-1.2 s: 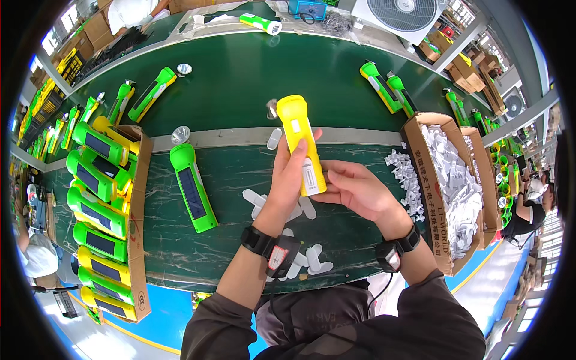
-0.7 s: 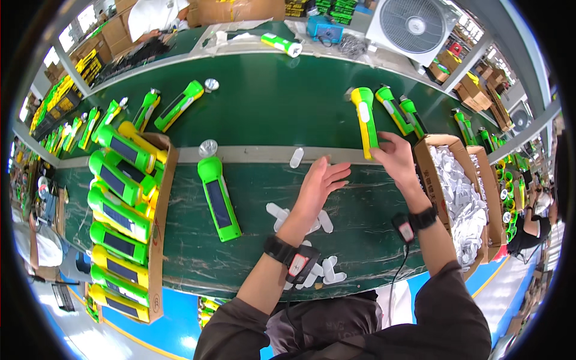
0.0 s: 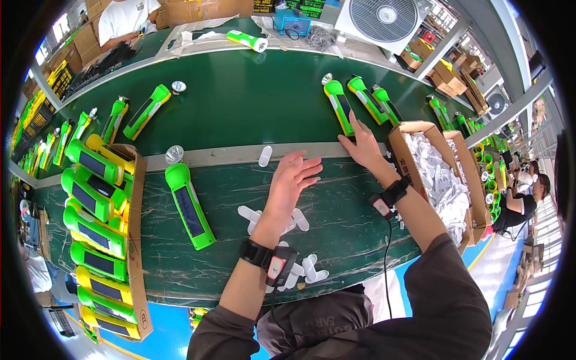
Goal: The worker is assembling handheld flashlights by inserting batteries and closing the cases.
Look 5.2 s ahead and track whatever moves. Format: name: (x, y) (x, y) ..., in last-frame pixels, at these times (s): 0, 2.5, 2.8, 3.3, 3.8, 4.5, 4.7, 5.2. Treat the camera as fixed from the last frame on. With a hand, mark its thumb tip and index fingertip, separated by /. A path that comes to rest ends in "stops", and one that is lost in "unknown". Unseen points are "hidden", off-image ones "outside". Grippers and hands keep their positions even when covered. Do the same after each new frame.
green and yellow flashlight: (339, 106) (361, 108) stops
green and yellow flashlight: (147, 111) (281, 149) (278, 149) (278, 149) (268, 156) (273, 155) (273, 156) (263, 149)
white oval plastic cover: hidden hidden hidden hidden hidden (303, 170) (270, 152) (263, 153)
left hand: (296, 157)/(305, 153) (245, 152)/(268, 137) (248, 150)/(267, 134) (255, 149)/(272, 134) (276, 150)/(271, 142) (286, 152)/(279, 147) (291, 158)/(276, 144) (300, 158)/(275, 140)
right hand: (340, 138)/(354, 112) (296, 186)/(306, 152) (299, 177)/(293, 159) (306, 180)/(300, 163) (304, 214)/(312, 187) (304, 172)/(304, 168) (276, 152)/(283, 147) (268, 153)/(279, 152)

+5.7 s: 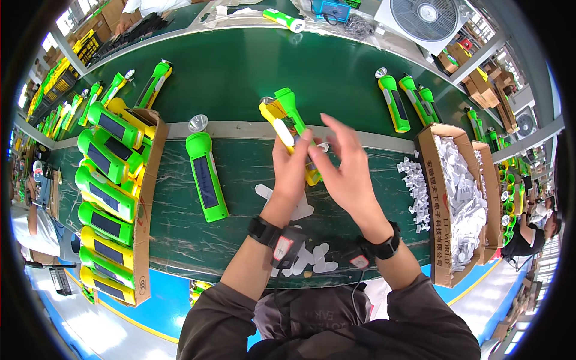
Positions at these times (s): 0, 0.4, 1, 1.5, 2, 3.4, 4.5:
green and yellow flashlight: (291, 135) (299, 141) (303, 142) (291, 138) (306, 145) (337, 152) (329, 144)
white oval plastic cover: (284, 133) (277, 135) hidden hidden hidden (309, 138) hidden
left hand: (310, 137)/(308, 129) (284, 133)/(301, 128) (275, 130)/(305, 130) (271, 129)/(306, 135) (306, 132)/(323, 130) (313, 156)/(311, 131) (339, 162)/(324, 131)
right hand: (317, 144)/(324, 122) (305, 173)/(313, 148) (307, 172)/(315, 151) (306, 173)/(314, 151) (320, 179)/(327, 150) (387, 170)/(389, 160) (324, 133)/(328, 130)

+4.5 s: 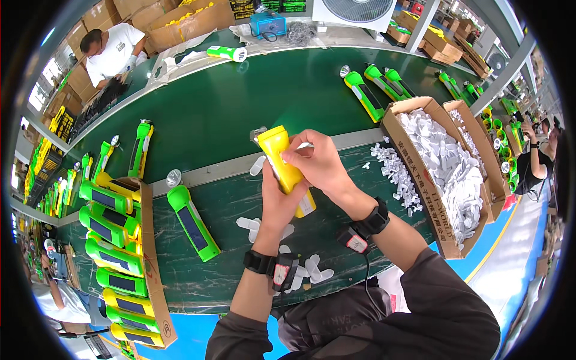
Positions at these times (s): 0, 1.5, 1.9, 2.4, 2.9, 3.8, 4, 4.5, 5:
green and yellow flashlight: (286, 169) (280, 169) (293, 171) (290, 173) (334, 105) (350, 104) stops
green and yellow flashlight: (193, 223) (193, 223) (193, 223) (193, 223) (193, 223) (258, 209) (287, 197) (291, 205) (314, 133)
left hand: (308, 179)/(287, 154) (267, 163)/(284, 149) (256, 150)/(282, 142) (259, 157)/(281, 146) (178, 151)/(177, 148) (252, 184)/(262, 180) (263, 191)/(279, 182) (291, 203)/(292, 192) (238, 221)/(243, 208)
right hand: (286, 157)/(290, 152) (318, 195)/(297, 185) (340, 191)/(308, 185) (333, 197)/(298, 190) (341, 133)/(348, 114) (293, 238)/(288, 199) (322, 215)/(298, 193) (314, 232)/(296, 222) (336, 141)/(320, 147)

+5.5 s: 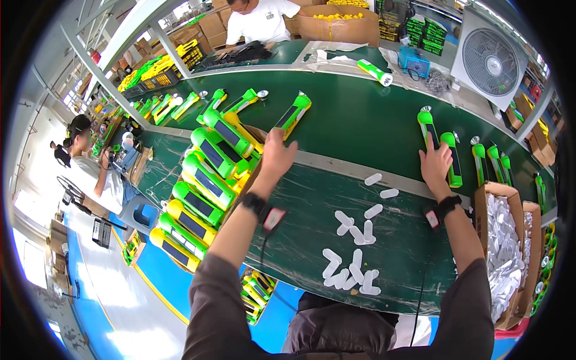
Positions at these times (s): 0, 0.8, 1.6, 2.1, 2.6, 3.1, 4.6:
green and yellow flashlight: (429, 133) (442, 142) stops
green and yellow flashlight: (292, 117) (377, 149) (397, 179) (396, 177) (389, 177) (384, 177) (376, 182)
left hand: (294, 142)/(281, 131) (370, 160)/(362, 159) (378, 173)/(386, 171) (376, 178)/(385, 168) (378, 178)/(390, 173) (378, 178)/(387, 171) (395, 189)/(393, 183)
right hand: (423, 153)/(431, 133) (385, 218)/(401, 194) (380, 221)/(405, 194) (400, 213)/(412, 192) (401, 207)/(402, 192) (401, 207)/(401, 193) (414, 244)/(417, 240)

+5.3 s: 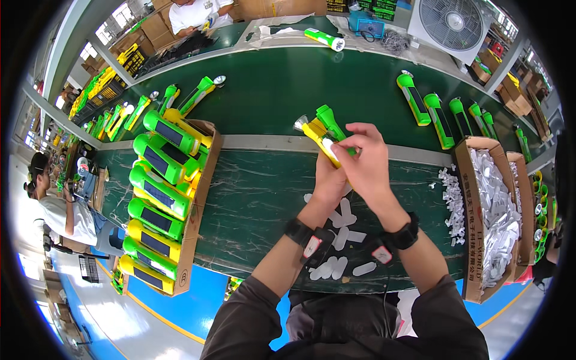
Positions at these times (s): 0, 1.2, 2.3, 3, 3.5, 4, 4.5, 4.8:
green and yellow flashlight: (326, 138) (337, 153) (335, 154) (343, 171) (359, 167) (355, 164) stops
white oval plastic cover: (330, 148) (321, 142) hidden hidden (361, 155) hidden hidden hidden
small white switch button: hidden hidden hidden hidden hidden (380, 152) (372, 153) (367, 154)
left hand: (357, 158)/(347, 140) (327, 143)/(343, 142) (324, 140)/(345, 140) (323, 141)/(354, 141) (360, 170)/(356, 141) (369, 176)/(359, 148) stops
right hand: (338, 147)/(341, 144) (359, 178)/(361, 157) (341, 193)/(355, 171) (349, 209)/(357, 189) (423, 183)/(434, 183) (381, 153)/(380, 148) (362, 152)/(369, 138) (358, 151)/(366, 131)

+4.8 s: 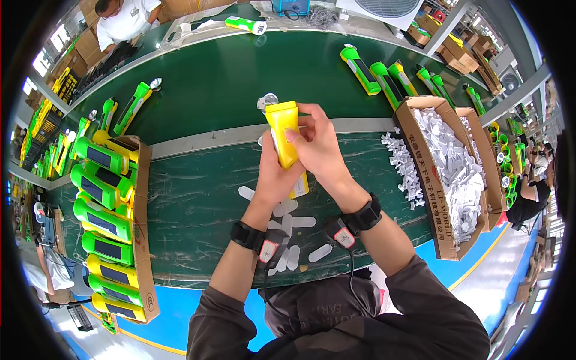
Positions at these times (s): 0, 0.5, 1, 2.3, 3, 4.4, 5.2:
green and yellow flashlight: (287, 146) (295, 152) (312, 157) (428, 138) (365, 100) (358, 57) (358, 57)
green and yellow flashlight: (103, 219) (103, 219) (103, 219) (103, 219) (103, 219) (102, 214) (110, 227)
small white switch button: (297, 133) (288, 137) (287, 158) (366, 174) hidden hidden hidden
left hand: (308, 156)/(290, 125) (307, 167)/(298, 130) (303, 191)/(308, 153) (362, 185)/(354, 146) (270, 162)/(270, 148) (114, 202)/(110, 204) (124, 216)/(122, 208)
right hand: (288, 131)/(295, 109) (310, 125)/(302, 114) (293, 131)/(307, 132) (410, 162)/(388, 116) (355, 141)/(361, 111) (366, 168)/(372, 142) (345, 221)/(349, 181)

